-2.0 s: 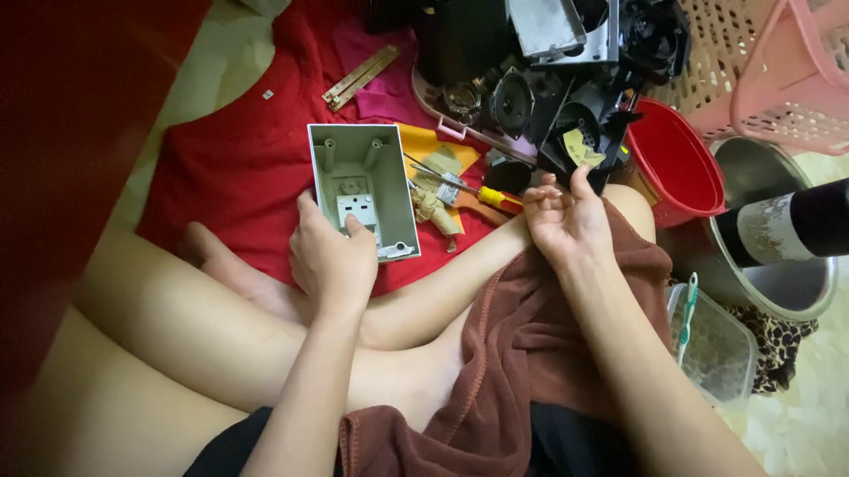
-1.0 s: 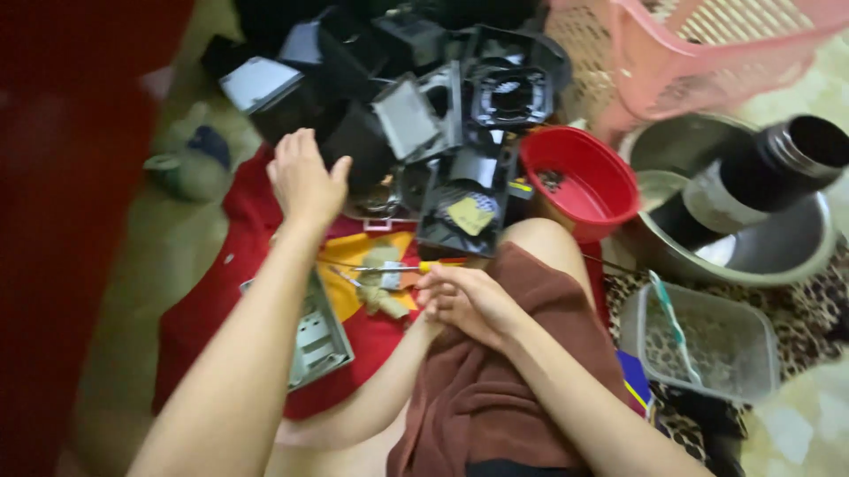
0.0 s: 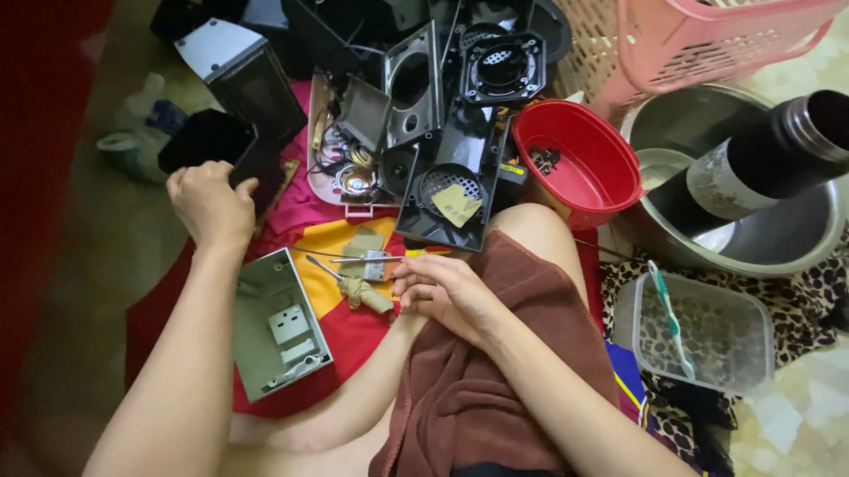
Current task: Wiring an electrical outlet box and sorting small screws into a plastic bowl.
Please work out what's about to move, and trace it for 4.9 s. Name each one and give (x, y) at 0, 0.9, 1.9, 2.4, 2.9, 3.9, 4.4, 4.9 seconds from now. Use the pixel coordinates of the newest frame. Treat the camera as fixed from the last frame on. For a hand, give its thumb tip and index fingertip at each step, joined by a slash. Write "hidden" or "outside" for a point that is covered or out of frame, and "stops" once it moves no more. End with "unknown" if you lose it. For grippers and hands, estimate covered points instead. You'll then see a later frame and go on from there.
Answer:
black plastic speaker housing: (223, 156) (204, 152) stops
small black terminal connector with wires: hidden hidden (364, 283) (326, 363) (368, 336) (406, 338) hidden hidden
brown towel: (491, 378) (491, 378) (491, 378) (491, 378) (491, 378) (475, 389) (412, 423) (420, 412)
left hand: (255, 185)/(234, 177) (283, 180)/(280, 190) (406, 362)/(380, 354) (330, 376)/(351, 351) (369, 356)/(384, 338) (410, 371)/(414, 339) (406, 376)/(411, 341) (401, 382)/(398, 380)
right hand: (408, 258)/(395, 270) (400, 255)/(386, 267) (385, 295)/(379, 271) (355, 399)/(334, 320) (463, 373)/(449, 319) (503, 331)/(498, 318) (356, 375)/(364, 284) (420, 276)/(412, 303)

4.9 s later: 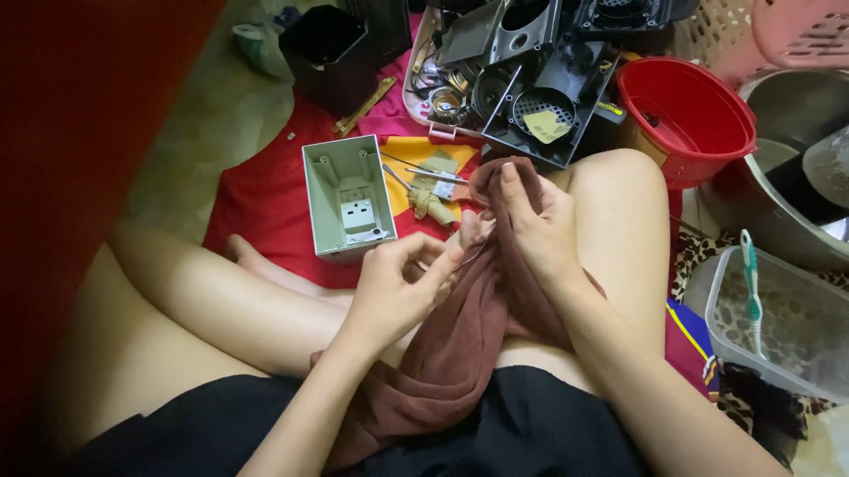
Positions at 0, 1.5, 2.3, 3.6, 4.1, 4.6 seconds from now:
small black terminal connector with wires: hidden (427, 217) (485, 179) (524, 167) (485, 184) (486, 185)
left hand: (458, 256)/(454, 260) (477, 221)/(473, 259) (512, 263)/(488, 227) (486, 258)/(473, 257) (456, 215)/(478, 228) (508, 245)/(475, 217)
right hand: (499, 153)/(484, 182) (469, 199)/(458, 208) (506, 154)/(481, 171) (561, 152)/(511, 188) (485, 177)/(483, 173) (492, 178)/(484, 183)

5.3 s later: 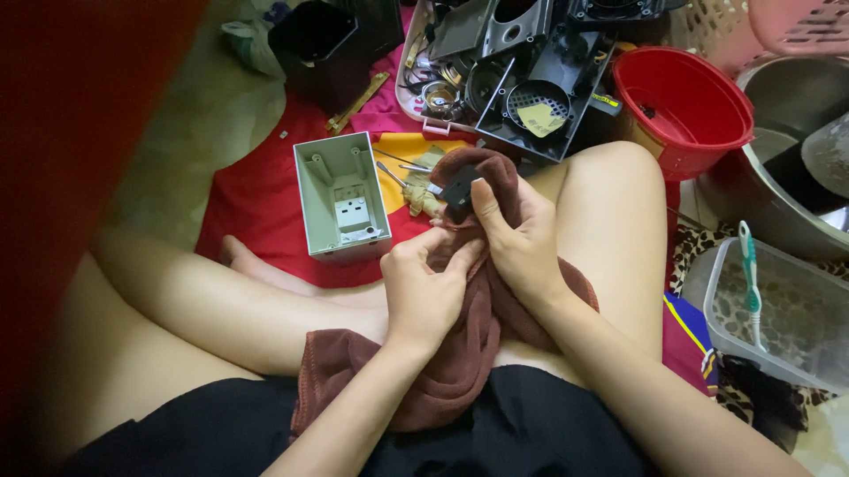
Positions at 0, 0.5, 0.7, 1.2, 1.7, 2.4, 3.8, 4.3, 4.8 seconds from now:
small black terminal connector with wires: (460, 193) (492, 175) (481, 181) (436, 200) (404, 232) (372, 225) (412, 208) (399, 212) (411, 216)
brown towel: (464, 311) (463, 307) (466, 310) (455, 327) (474, 323) (478, 337) stops
left hand: (483, 243)/(481, 242) (460, 230)/(456, 226) (412, 209)/(417, 205) (428, 200)/(443, 255) (390, 180)/(422, 229) (362, 191)/(377, 231) (376, 195)/(401, 211) (370, 188)/(370, 232) (385, 191)/(387, 234)
right hand: (463, 179)/(453, 184) (498, 159)/(486, 169) (502, 165)/(473, 190) (428, 191)/(431, 221) (424, 193)/(458, 216) (655, 165)/(711, 137) (414, 169)/(419, 256) (492, 136)/(500, 159) (566, 136)/(567, 115)

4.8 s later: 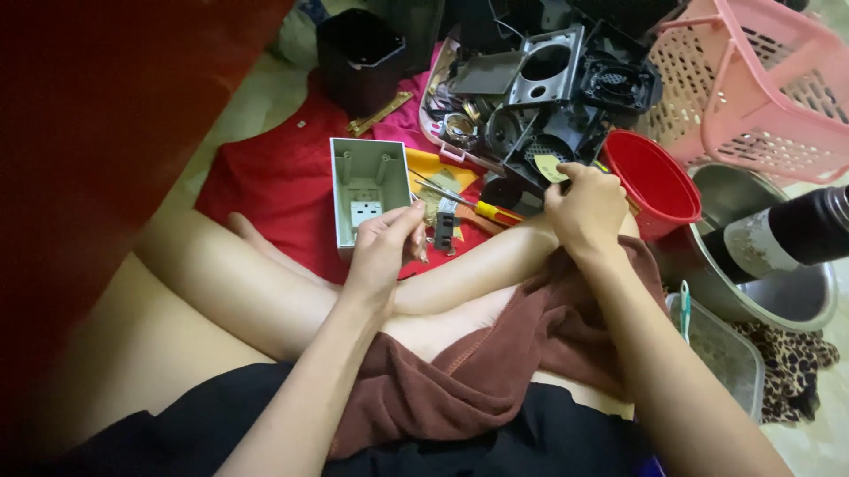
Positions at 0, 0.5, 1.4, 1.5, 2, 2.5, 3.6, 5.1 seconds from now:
small black terminal connector with wires: (444, 231) (449, 232) (443, 234) (442, 235) (438, 218) (455, 212) (455, 235) (468, 249)
yellowish sandpaper piece: (550, 168) (548, 160) (557, 158) (556, 160) (543, 150) (467, 172) (495, 185) (519, 195)
left hand: (422, 202)/(417, 243) (424, 208)/(421, 247) (415, 206)/(415, 250) (414, 208)/(415, 249) (430, 217)/(430, 255) (441, 206)/(432, 248) (429, 214)/(433, 242) (454, 227)/(453, 254)
right hand: (558, 188)/(560, 171) (565, 178)/(558, 169) (562, 185)/(568, 182) (565, 181)/(572, 180) (565, 151)/(554, 156) (502, 176)/(494, 177) (511, 180)/(518, 177) (528, 197)/(521, 202)

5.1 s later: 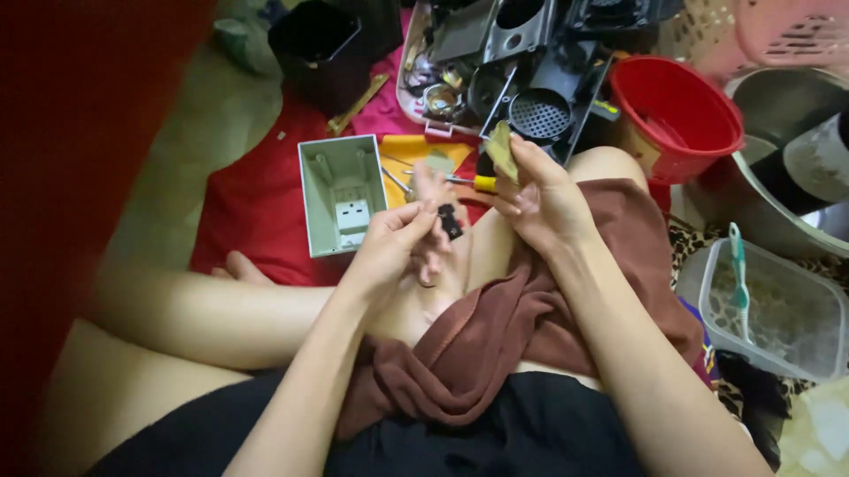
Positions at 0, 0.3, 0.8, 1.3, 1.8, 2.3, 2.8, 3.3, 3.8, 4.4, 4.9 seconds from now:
yellowish sandpaper piece: (501, 151) (468, 161) (459, 191) (477, 178) (459, 220) (483, 182) (462, 205) (475, 183) (465, 194) (456, 217) (463, 182)
right hand: (510, 152)/(506, 158) (482, 159)/(485, 164) (471, 183)/(483, 183) (490, 170)/(506, 166) (462, 204)/(477, 193) (491, 173)/(509, 167) (466, 191)/(484, 185) (482, 171)/(497, 167) (473, 184)/(488, 175) (459, 208)/(473, 195) (474, 176)/(486, 167)

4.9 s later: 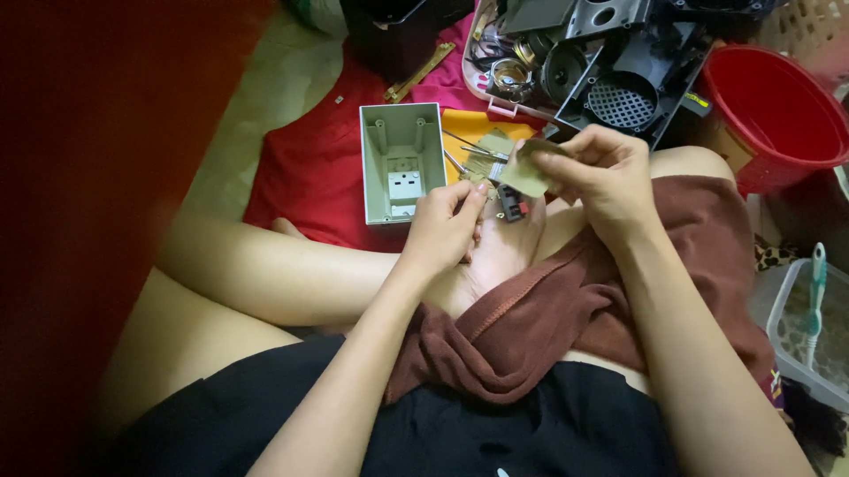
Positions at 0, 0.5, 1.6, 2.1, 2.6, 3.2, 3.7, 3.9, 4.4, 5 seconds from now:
yellowish sandpaper piece: (529, 168) (541, 167) (522, 181) (546, 175) (519, 204) (538, 179) (524, 200) (525, 196) (526, 200) (518, 209)
right hand: (542, 163)/(556, 154) (554, 155)/(570, 150) (538, 172)/(554, 166) (560, 168)/(577, 163) (530, 193)/(546, 182) (535, 193)/(550, 181) (534, 190)/(549, 177) (535, 187)/(548, 177) (537, 188)/(550, 178) (525, 201)/(538, 186)

